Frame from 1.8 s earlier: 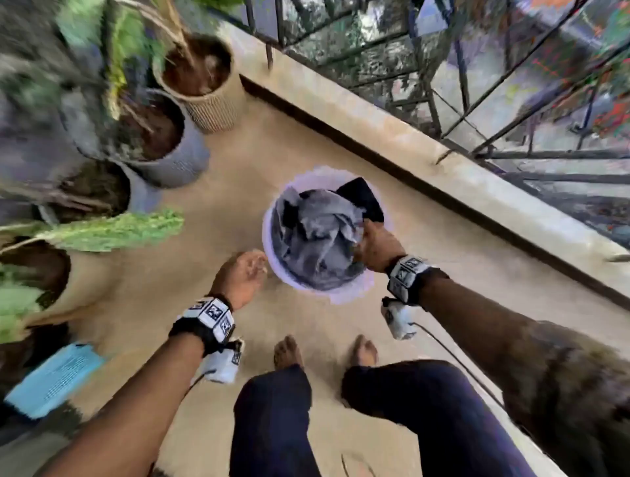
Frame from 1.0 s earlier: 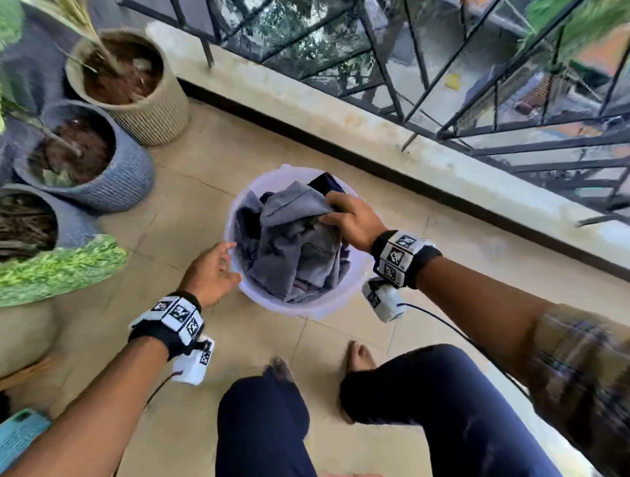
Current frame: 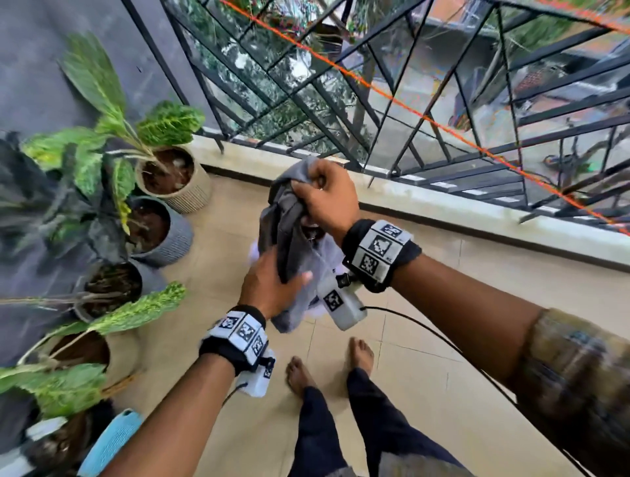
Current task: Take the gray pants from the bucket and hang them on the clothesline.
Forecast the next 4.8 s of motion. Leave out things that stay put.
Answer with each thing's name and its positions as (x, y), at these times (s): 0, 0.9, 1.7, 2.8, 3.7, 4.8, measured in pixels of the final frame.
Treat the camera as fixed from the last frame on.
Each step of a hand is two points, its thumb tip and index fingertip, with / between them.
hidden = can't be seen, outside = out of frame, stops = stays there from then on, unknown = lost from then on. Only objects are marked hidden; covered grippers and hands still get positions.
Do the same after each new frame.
gray pants: (295, 241) (254, 246) (298, 243) (251, 201) (220, 253) outside
left hand: (313, 272)/(293, 253) (232, 222)/(220, 222) (306, 268)/(311, 250) (155, 103)/(167, 219) outside unknown
right hand: (292, 185)/(306, 186) (299, 272)/(299, 230) (303, 215)/(308, 206) (225, 230)/(264, 167) (399, 231)/(364, 226) outside

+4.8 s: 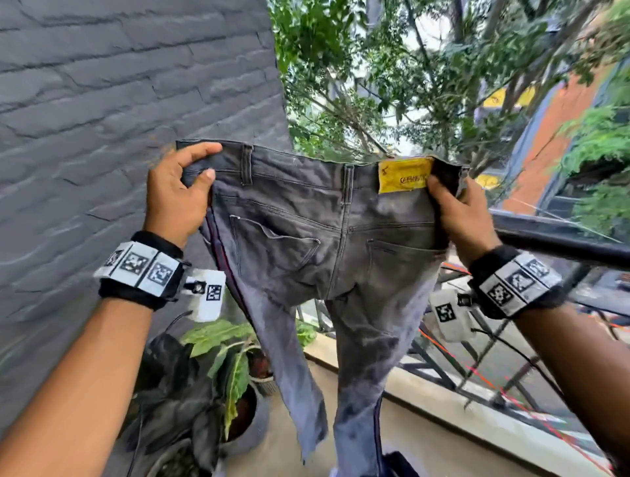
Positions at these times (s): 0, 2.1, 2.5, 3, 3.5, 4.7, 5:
gray pants: (325, 256) (409, 347) (392, 348) (384, 321) (395, 342) (383, 301) (370, 314)
left hand: (208, 171)/(216, 148) (350, 317)/(353, 313) (344, 299)/(341, 303) (340, 258)/(347, 253) (351, 276)/(347, 271) (319, 234)/(319, 240) (319, 257)/(311, 262)
right hand: (428, 177)/(424, 175) (489, 357)/(494, 364) (471, 407)/(498, 432) (488, 369)/(483, 384) (492, 389)/(496, 381) (488, 331)/(484, 321) (462, 361)/(464, 362)

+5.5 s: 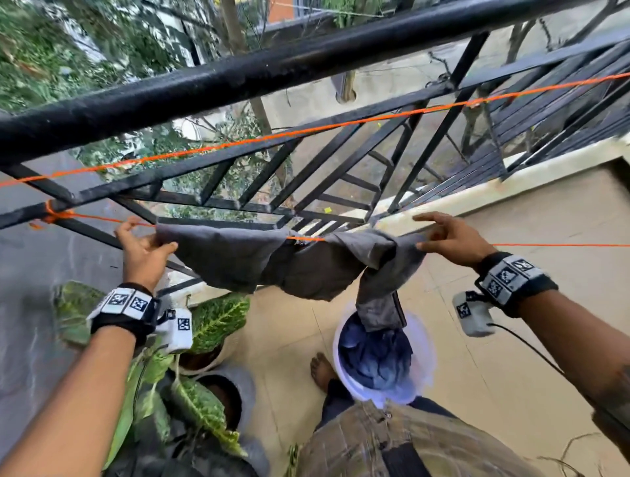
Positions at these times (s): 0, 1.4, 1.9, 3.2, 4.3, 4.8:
gray pants: (290, 261) (226, 249) (236, 246) (264, 251) (186, 247) (201, 249)
left hand: (169, 246)/(145, 224) (107, 229)/(101, 217) (308, 247)/(298, 255) (269, 232)/(270, 229) (102, 238)/(121, 222) (183, 243)/(190, 225)
right hand: (418, 247)/(412, 227) (313, 242)/(310, 218) (380, 227)/(397, 235) (338, 246)/(329, 233) (218, 227)/(213, 221) (220, 229)/(222, 217)

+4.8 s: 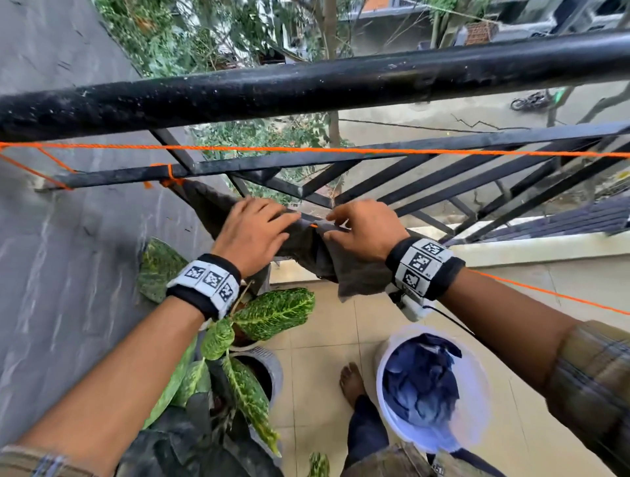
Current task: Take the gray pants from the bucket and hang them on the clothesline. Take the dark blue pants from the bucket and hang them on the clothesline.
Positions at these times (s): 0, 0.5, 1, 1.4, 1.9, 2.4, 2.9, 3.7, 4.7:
gray pants: (300, 246) (317, 237) (310, 244) (323, 262) (312, 255) stops
dark blue pants: (421, 381) (421, 381) (421, 381) (421, 381) (421, 381) (421, 381) (413, 370) (486, 422) (472, 435)
left hand: (284, 236)/(293, 217) (313, 205)/(317, 202) (315, 219)/(317, 213) (328, 233)/(328, 220) (417, 392)/(415, 384) (386, 396)/(377, 375) (380, 386)/(382, 368) (439, 442)/(458, 434) (419, 454)/(451, 449)
right hand: (326, 231)/(328, 217) (345, 210)/(339, 203) (339, 227)/(339, 223) (353, 243)/(348, 234) (500, 407)/(496, 408) (440, 396)/(436, 385) (418, 367)/(415, 352) outside/(490, 468) outside

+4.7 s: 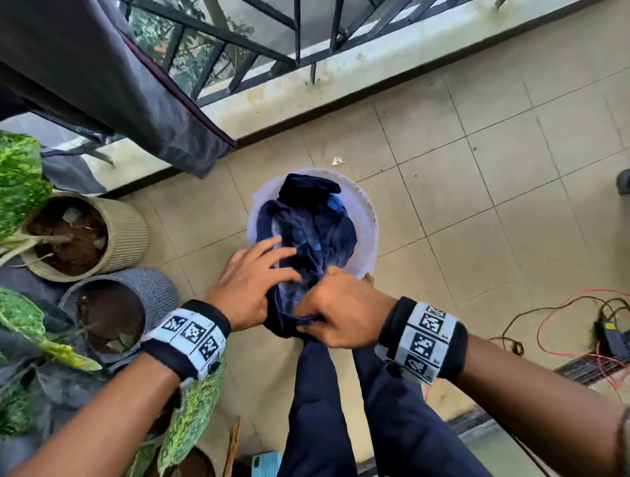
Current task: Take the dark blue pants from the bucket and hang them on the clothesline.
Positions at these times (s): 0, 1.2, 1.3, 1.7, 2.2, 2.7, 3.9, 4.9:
dark blue pants: (305, 251) hidden hidden hidden (542, 370) hidden outside outside

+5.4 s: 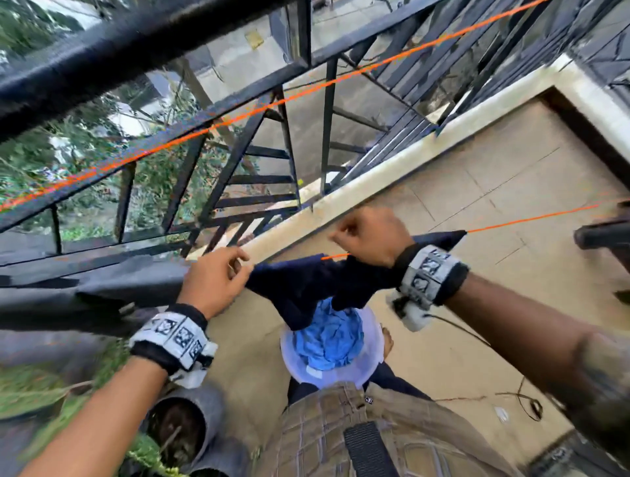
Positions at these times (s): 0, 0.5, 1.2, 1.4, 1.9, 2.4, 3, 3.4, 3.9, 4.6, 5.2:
dark blue pants: (320, 277) (322, 253) (322, 271) (321, 269) (321, 267) (319, 262) (339, 262) (343, 260) (338, 218) (341, 254) (338, 254)
left hand: (249, 268)/(248, 265) (254, 263)/(242, 270) (232, 274)/(240, 282) (239, 280)/(240, 287) (259, 263)/(256, 270) (232, 274)/(227, 279) (312, 258)/(307, 241) (327, 243)/(326, 241) (311, 182)/(309, 184) (319, 227)/(321, 232) (370, 270)/(354, 251)
right hand: (331, 236)/(341, 240) (301, 255)/(304, 256) (323, 250)/(338, 268) (324, 257)/(339, 274) (326, 249)/(341, 267) (341, 227)/(350, 232) (376, 243)/(373, 233) (369, 230)/(368, 231) (364, 165)/(363, 166) (404, 195)/(402, 197) (453, 234)/(467, 225)

